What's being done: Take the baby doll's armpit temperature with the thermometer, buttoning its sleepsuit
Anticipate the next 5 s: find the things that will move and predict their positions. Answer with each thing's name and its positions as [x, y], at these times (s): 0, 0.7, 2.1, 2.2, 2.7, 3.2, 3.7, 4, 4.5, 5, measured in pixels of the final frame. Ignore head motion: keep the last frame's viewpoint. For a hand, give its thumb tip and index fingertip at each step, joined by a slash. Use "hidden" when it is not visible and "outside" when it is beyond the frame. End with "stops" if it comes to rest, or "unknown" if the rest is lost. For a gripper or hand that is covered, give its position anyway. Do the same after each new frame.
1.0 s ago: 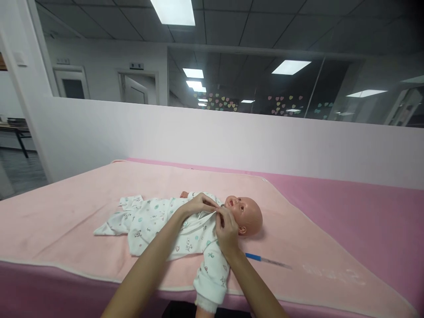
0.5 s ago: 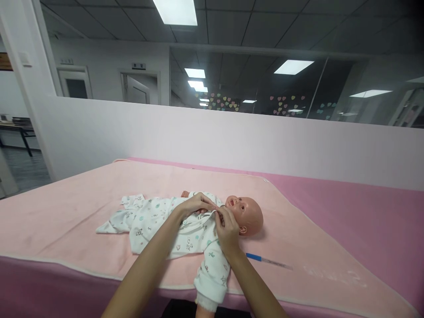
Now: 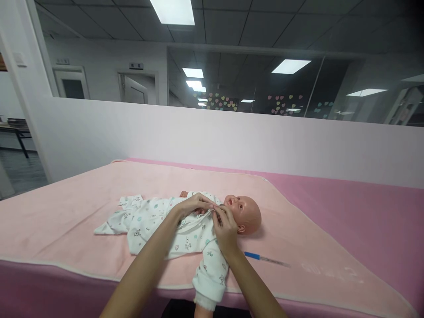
left hand: [213, 209]/[218, 207] [211, 211]/[215, 212] [202, 218]/[206, 212] [203, 217]/[205, 212] [200, 216]/[201, 215] [203, 218]/[201, 209] [199, 213]/[200, 214] [202, 216]/[202, 213] [184, 225]/[186, 220] [184, 224]/[188, 220]
right hand: [216, 214]/[212, 210] [217, 215]/[213, 209] [205, 217]/[199, 213] [206, 218]/[202, 216] [206, 215]/[204, 215] [205, 211]/[203, 214] [204, 211]/[202, 214] [206, 211]/[203, 215] [194, 219]/[189, 216] [192, 219]/[192, 222]

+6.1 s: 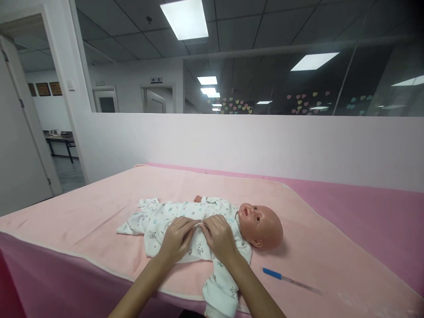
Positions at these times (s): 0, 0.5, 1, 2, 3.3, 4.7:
thermometer with blue cap: [290, 281] [290, 281] [290, 281] [290, 281] [285, 275] [242, 206]
left hand: [194, 229]/[203, 223] [194, 229]/[202, 224] [193, 228]/[195, 232] [193, 223]/[192, 224] [204, 206]/[205, 211] [204, 206]/[205, 211]
right hand: [202, 225]/[203, 229] [202, 225]/[204, 230] [203, 224]/[204, 231] [208, 221]/[207, 226] [296, 276]/[293, 284] [236, 192]/[224, 217]

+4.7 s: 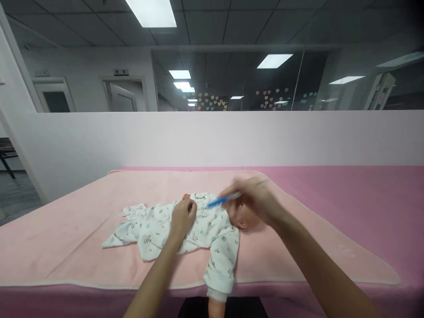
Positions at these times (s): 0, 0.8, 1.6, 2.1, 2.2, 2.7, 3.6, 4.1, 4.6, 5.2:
thermometer with blue cap: [231, 197] [220, 212] [265, 245] stops
left hand: [193, 203]/[194, 207] [193, 203]/[194, 208] [223, 209]/[224, 208] [216, 207]/[218, 207] [215, 207]/[217, 206] [217, 206]/[218, 206] [199, 207]/[204, 206] [201, 214]/[204, 213] stops
right hand: [224, 187]/[216, 209] [231, 186]/[221, 206] [270, 224]/[271, 228] [218, 208]/[210, 199] [217, 208]/[209, 198] [220, 210]/[213, 200] [222, 208]/[213, 203] [212, 217]/[206, 212] [207, 212]/[204, 211] [207, 211]/[204, 212]

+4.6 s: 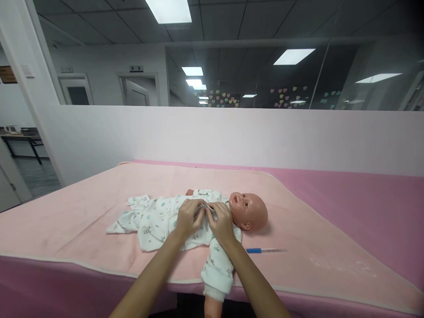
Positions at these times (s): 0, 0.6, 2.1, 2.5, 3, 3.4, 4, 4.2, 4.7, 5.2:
left hand: [202, 208]/[206, 206] [204, 208]/[206, 208] [188, 215]/[189, 213] [188, 216]/[189, 212] [188, 213]/[191, 211] [189, 214]/[191, 211] [189, 211]/[190, 208] [189, 211]/[188, 211] [189, 213]/[188, 215] [190, 210]/[189, 210]

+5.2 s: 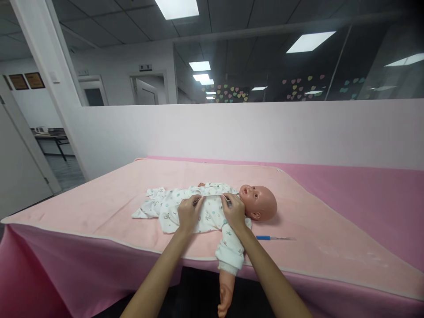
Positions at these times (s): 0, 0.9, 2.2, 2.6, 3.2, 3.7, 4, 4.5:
left hand: [203, 199]/[202, 199] [233, 199]/[234, 197] [217, 181]/[217, 184] [203, 183]/[205, 180] [199, 167]/[202, 168] [197, 193]/[204, 196] [216, 179]/[214, 181] [214, 182]/[209, 189]
right hand: [224, 197]/[221, 199] [289, 239]/[283, 235] [225, 186]/[222, 185] [226, 187]/[222, 186] [225, 179]/[223, 182] [239, 193]/[239, 199] [257, 182]/[254, 187] [263, 189]/[251, 192]

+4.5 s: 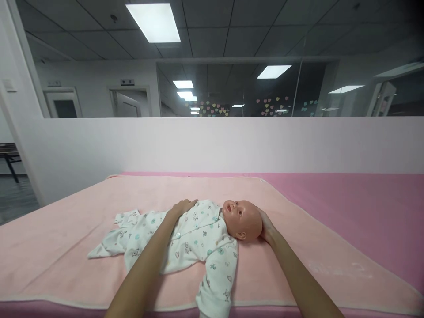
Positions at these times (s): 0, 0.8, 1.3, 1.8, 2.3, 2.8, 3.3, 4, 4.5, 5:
right hand: [249, 205]/[237, 208] [248, 206]/[239, 208] [247, 207]/[238, 209] [247, 207]/[238, 209] [247, 207]/[237, 210] [248, 207]/[238, 210] [248, 208]/[238, 210] [256, 206]/[248, 206] [257, 205]/[249, 206] [253, 206]/[245, 208]

